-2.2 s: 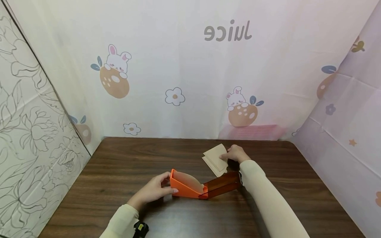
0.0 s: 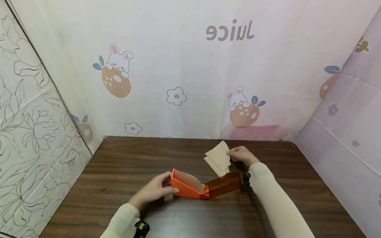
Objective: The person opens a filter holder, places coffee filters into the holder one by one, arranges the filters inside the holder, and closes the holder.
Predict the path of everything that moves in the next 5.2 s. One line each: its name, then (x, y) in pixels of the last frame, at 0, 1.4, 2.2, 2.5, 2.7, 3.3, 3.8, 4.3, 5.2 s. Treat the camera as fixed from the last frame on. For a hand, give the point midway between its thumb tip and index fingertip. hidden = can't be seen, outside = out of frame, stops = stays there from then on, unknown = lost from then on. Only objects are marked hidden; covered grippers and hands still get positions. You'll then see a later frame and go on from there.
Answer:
brown paper coffee filter: (219, 155) (219, 151) (216, 149) (214, 149) (213, 149) (209, 153) (202, 161) (198, 167) (194, 176)
right hand: (234, 155) (234, 148) (231, 146) (229, 146) (229, 147) (224, 149) (217, 156) (213, 161) (204, 171)

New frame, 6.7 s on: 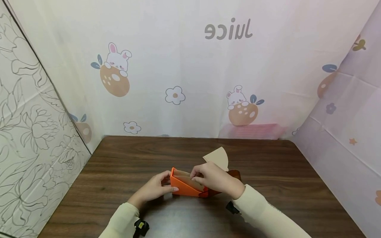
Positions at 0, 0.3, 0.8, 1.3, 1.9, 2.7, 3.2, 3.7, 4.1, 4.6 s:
right hand: (197, 182) (197, 181) (197, 179) (200, 175) (213, 162) (227, 152) (230, 153) (231, 156) (231, 160) (231, 162)

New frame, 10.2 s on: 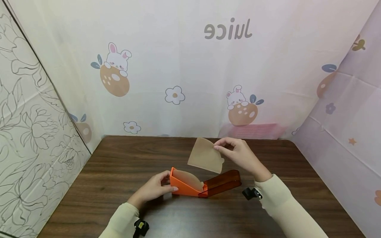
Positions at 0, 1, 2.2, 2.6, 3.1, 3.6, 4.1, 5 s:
brown paper coffee filter: (205, 156) (196, 167) (191, 177) (190, 179) stops
right hand: (221, 148) (210, 160) (201, 172) (200, 175) (199, 178) (198, 180) (197, 179) (206, 175)

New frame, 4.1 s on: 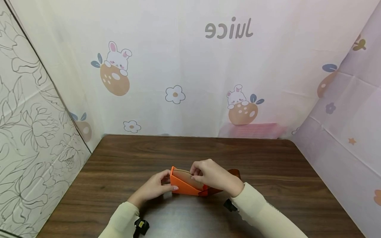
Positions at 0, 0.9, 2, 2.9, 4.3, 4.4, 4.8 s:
translucent amber filter holder lid: (213, 191) (213, 191) (213, 191) (217, 177) (212, 176) (210, 176) (206, 174)
right hand: (197, 179) (206, 174) (234, 176) (240, 181) (228, 176) (226, 176) (219, 173)

